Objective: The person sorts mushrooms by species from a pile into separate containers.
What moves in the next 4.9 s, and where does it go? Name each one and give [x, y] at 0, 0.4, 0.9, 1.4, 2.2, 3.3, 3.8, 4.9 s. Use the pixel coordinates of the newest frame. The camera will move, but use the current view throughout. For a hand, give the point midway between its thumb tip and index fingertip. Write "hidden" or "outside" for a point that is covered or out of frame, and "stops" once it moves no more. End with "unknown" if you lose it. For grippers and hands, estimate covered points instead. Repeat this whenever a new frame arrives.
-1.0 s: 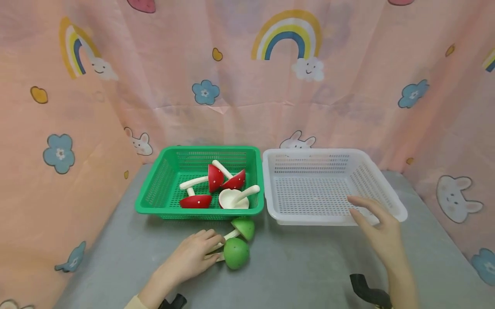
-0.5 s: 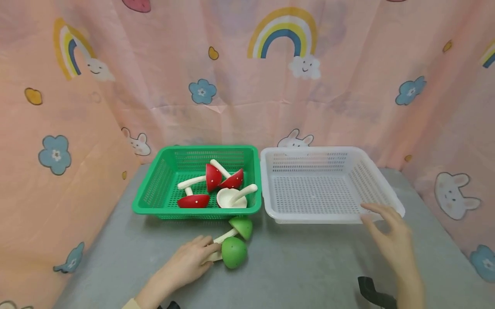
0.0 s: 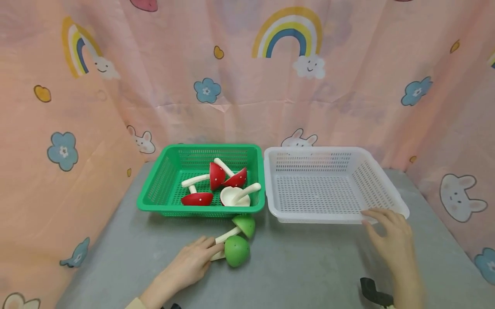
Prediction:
green-capped toy mushroom with white stem: [231, 252] [235, 253] [251, 253] [275, 243] [315, 217] [331, 200] [331, 205] [323, 195]
left hand: [226, 253] [227, 252] [240, 252] [259, 240] [295, 213] [311, 197] [313, 202] [315, 203]

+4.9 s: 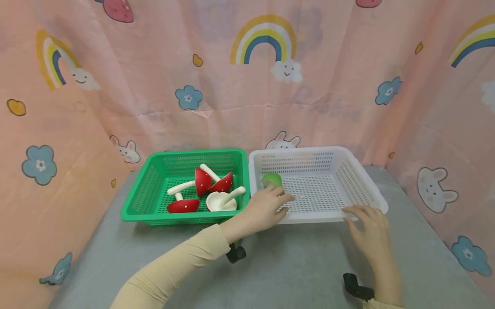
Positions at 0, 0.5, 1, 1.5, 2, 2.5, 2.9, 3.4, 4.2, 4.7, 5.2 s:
green-capped toy mushroom with white stem: [224, 230] [224, 230] [224, 230] [224, 230] [227, 232] [230, 233] [240, 233] [253, 232] [294, 211] [308, 198] [312, 200]
left hand: [298, 203] [282, 216] [253, 235] [230, 238] [225, 240] [226, 240] [235, 240] [245, 236] [281, 212] [297, 197] [304, 196]

